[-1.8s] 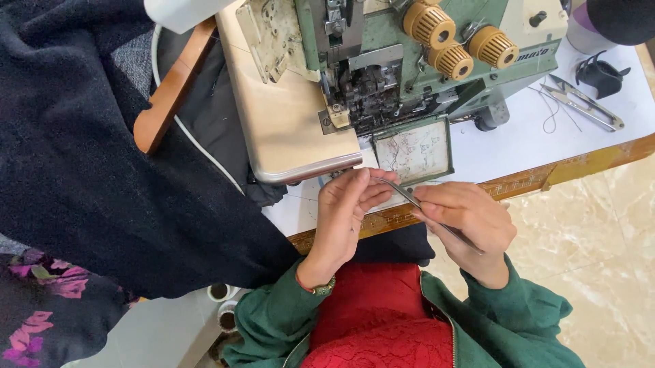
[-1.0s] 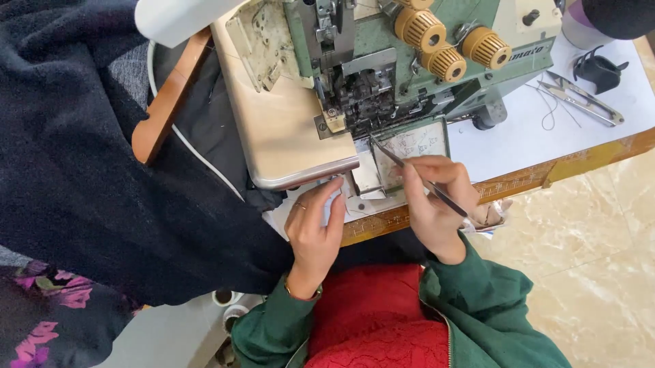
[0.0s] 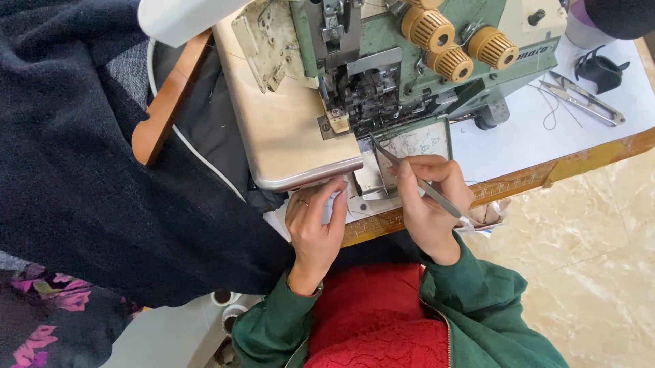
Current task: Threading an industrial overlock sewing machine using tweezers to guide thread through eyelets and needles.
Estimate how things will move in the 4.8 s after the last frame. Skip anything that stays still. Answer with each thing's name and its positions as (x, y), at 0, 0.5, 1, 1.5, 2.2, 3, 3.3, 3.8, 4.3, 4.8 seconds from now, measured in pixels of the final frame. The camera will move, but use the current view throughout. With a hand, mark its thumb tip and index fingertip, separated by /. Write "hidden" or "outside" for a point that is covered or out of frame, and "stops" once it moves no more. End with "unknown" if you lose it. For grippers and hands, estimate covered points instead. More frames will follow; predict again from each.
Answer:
long metal tweezers: (418, 182) (413, 178) (418, 167) (431, 139) (442, 147) (437, 153) (427, 148) (427, 149) (443, 182) (434, 202)
thin black thread: (372, 140) (368, 136) (364, 126) hidden hidden hidden hidden hidden (377, 141) (376, 161)
left hand: (341, 190)/(342, 179) (341, 190)/(343, 179) (342, 190)/(343, 179) (343, 190)/(344, 180) (344, 192)/(345, 181) (345, 193)/(348, 183) (346, 192)/(348, 182) (346, 192)/(348, 181) (350, 176)/(343, 164) (368, 156)/(367, 163)
right hand: (407, 160)/(412, 176) (402, 157)/(406, 173) (405, 150)/(414, 160) (410, 123)/(415, 134) (418, 126)/(423, 141) (421, 143)/(424, 139) (416, 138)/(436, 135) (416, 138)/(439, 141) (430, 171)/(453, 189) (423, 200)/(441, 224)

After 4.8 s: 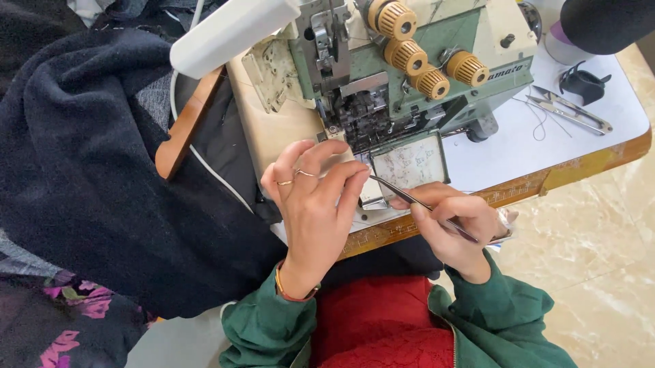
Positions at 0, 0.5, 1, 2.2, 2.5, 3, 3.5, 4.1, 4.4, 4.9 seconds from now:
long metal tweezers: (425, 208) (403, 158) (410, 167) (415, 173) (415, 158) (421, 163) (410, 151) (419, 159) (386, 160) (413, 175)
thin black thread: (369, 172) (355, 157) stops
left hand: (362, 167)/(361, 174) (342, 158)/(342, 164) stops
right hand: (414, 206)/(432, 228) (394, 155)/(408, 160) (397, 160)/(404, 168) (403, 158)/(413, 169) (402, 144)/(416, 156) (407, 153)/(421, 163) (395, 135)/(404, 147) (406, 148)/(420, 158) (376, 157)/(376, 160) (401, 164)/(402, 173)

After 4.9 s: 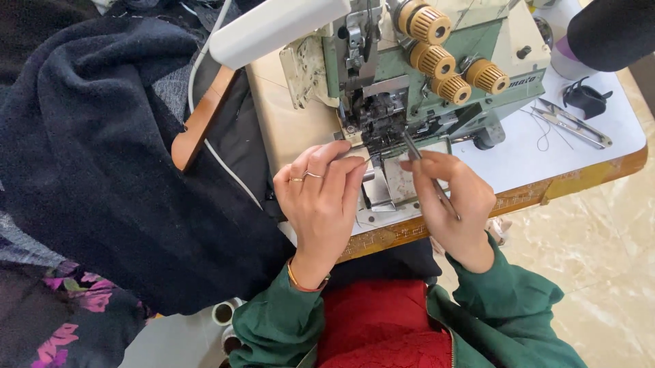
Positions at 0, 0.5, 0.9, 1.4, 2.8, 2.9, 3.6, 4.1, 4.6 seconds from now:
long metal tweezers: (432, 177) (435, 168) (429, 171) (449, 157) (437, 190) (473, 206) (429, 191) (414, 199) (467, 212)
thin black thread: (372, 157) (371, 157) (372, 157) (372, 157) (373, 161) (373, 171) stops
left hand: (362, 157)/(359, 163) (360, 157)/(359, 164) (362, 157)/(358, 164) (362, 156)/(358, 163) (366, 162)/(360, 167) (363, 176)/(360, 177) (359, 173)/(357, 174) (360, 172)/(358, 174) (362, 176)/(360, 180)
right hand: (420, 166)/(420, 175) (425, 161)/(427, 171) (417, 158)/(415, 162) (433, 141)/(439, 156) (412, 191)/(413, 175) (437, 199)/(447, 196) (408, 192)/(416, 185) (395, 195)/(400, 200) (443, 216)/(453, 204)

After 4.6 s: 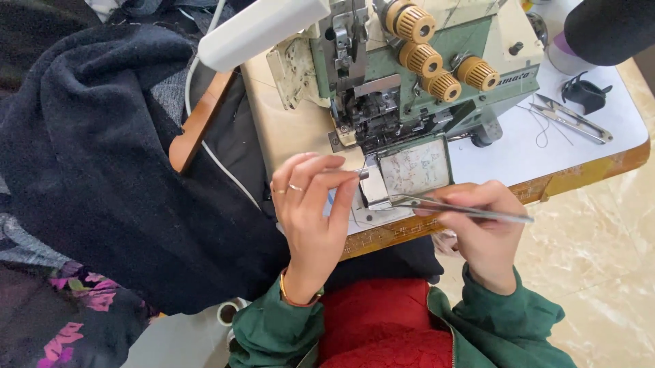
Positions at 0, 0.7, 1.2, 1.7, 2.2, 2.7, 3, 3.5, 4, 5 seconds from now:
long metal tweezers: (461, 210) (406, 199) (461, 232) (408, 200) (414, 203) (442, 200) (446, 191) (444, 194) (468, 200) (432, 194)
thin black thread: (364, 167) (355, 155) (359, 158) (349, 158) (352, 161) (371, 165) (376, 158) (374, 162) (379, 175) (377, 179)
left hand: (354, 175)/(353, 178) (339, 151)/(342, 162) (347, 161)/(348, 169) (328, 156)/(335, 166) (331, 156)/(338, 167) (325, 165)/(324, 155) (346, 168)/(346, 152) (367, 171)/(368, 172) (350, 182)/(352, 184) (360, 201)/(357, 189)
right hand: (437, 213)/(447, 202) (383, 194)/(401, 195) (414, 210)/(427, 213) (379, 194)/(397, 196) (384, 192)/(399, 196) (419, 186)/(433, 192) (424, 177)/(441, 184) (423, 183)/(441, 187) (441, 188)/(461, 190) (402, 193)/(405, 193)

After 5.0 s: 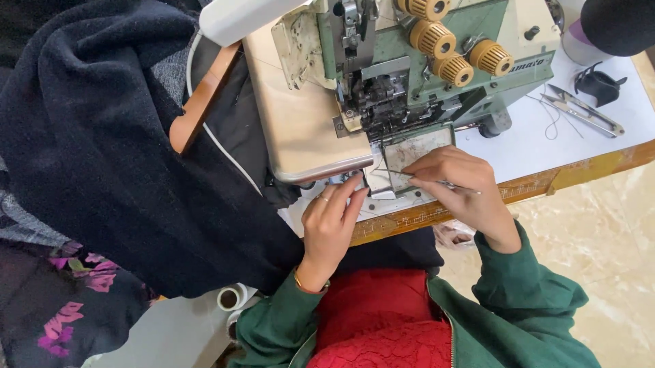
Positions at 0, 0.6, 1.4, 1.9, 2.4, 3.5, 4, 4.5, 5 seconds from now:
long metal tweezers: (435, 182) (446, 184) (482, 191) (469, 211) (450, 212) (447, 212) (446, 213) (449, 212) (426, 190)
thin black thread: (378, 166) (378, 166) (378, 166) (375, 173) (377, 171) (380, 174) (380, 174) (383, 176) (384, 137)
left hand: (362, 188)/(359, 176) (371, 185)/(375, 180) (403, 252)/(410, 257) (367, 197)/(375, 200) (363, 188)/(372, 190) (362, 186)/(370, 190) (363, 188)/(371, 192) (357, 185)/(367, 179) (319, 193)/(314, 182)
right hand: (405, 180)/(407, 181) (418, 183)/(424, 180) (459, 192)/(471, 187) (448, 214)/(466, 206) (409, 206)/(412, 203) (412, 206)/(419, 204) (411, 206)/(424, 206) (416, 202)/(430, 203) (408, 162)/(403, 174)

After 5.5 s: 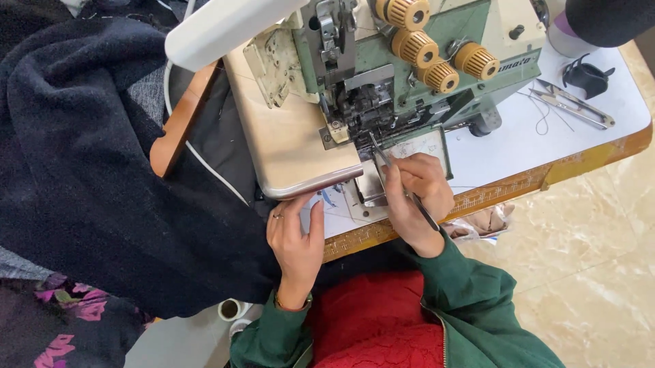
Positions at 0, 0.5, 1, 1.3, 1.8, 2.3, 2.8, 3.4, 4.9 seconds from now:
long metal tweezers: (405, 186) (402, 182) (399, 175) (397, 170) (407, 178) (407, 176) (404, 175) (405, 174) (420, 150)
right hand: (388, 160)/(394, 178) (388, 158)/(393, 178) (386, 151)/(392, 172) (384, 150)/(389, 169) (390, 156)/(398, 171) (389, 152)/(394, 170) (390, 152)/(396, 168) (389, 149)/(394, 167) (403, 137)/(415, 142)

